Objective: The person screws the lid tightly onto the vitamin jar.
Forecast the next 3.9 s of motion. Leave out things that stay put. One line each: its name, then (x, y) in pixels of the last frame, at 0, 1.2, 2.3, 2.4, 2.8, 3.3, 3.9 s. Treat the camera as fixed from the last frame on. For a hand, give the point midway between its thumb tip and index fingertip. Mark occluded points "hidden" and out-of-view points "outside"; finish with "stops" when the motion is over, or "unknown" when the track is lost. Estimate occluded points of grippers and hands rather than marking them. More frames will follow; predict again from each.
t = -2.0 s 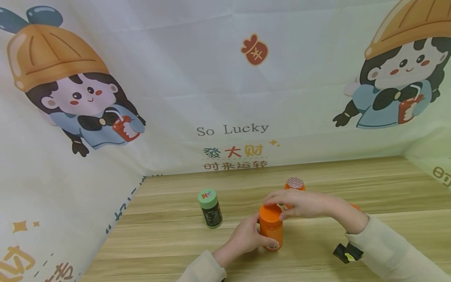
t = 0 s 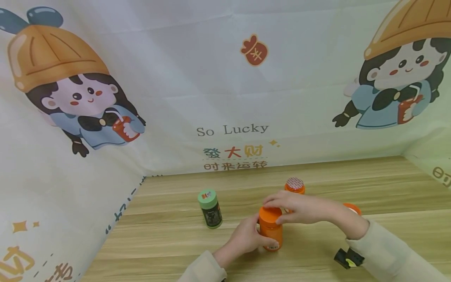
slim orange vitamin jar: (272, 233) (269, 227) (258, 205) stops
orange lid: (270, 214) (266, 209) (256, 188) stops
left hand: (266, 224) (262, 219) (252, 183) (256, 176) (281, 180) (281, 192) (285, 194)
right hand: (261, 210) (269, 198) (331, 212) (331, 211) (331, 208) stops

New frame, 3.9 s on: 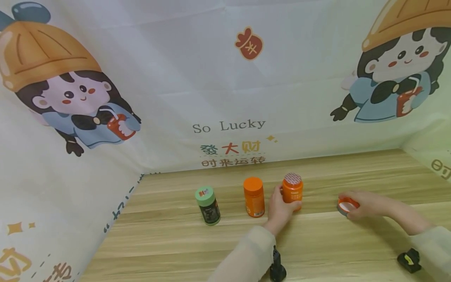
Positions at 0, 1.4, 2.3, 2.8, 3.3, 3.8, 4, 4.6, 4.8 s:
orange foil-sealed vitamin jar: (292, 193) (279, 231) (273, 234) (273, 228) (273, 227) (272, 229) stops
gray lid with orange inner rim: (347, 206) (348, 209) (343, 210) (305, 196) (276, 190) (272, 204) (271, 206) (270, 210) (271, 210)
left hand: (283, 190) (271, 223) (267, 225) (268, 220) stops
right hand: (329, 203) (330, 207) (322, 204) (287, 191) (261, 186) (262, 203) (261, 206) (260, 210) (260, 211)

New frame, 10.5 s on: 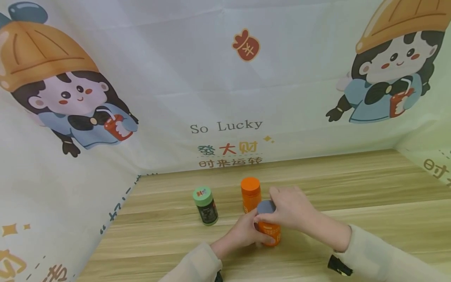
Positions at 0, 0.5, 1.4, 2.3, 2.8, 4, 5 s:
right hand: (257, 207) (258, 197) (259, 206) (256, 207) (256, 204) (257, 209) (256, 209)

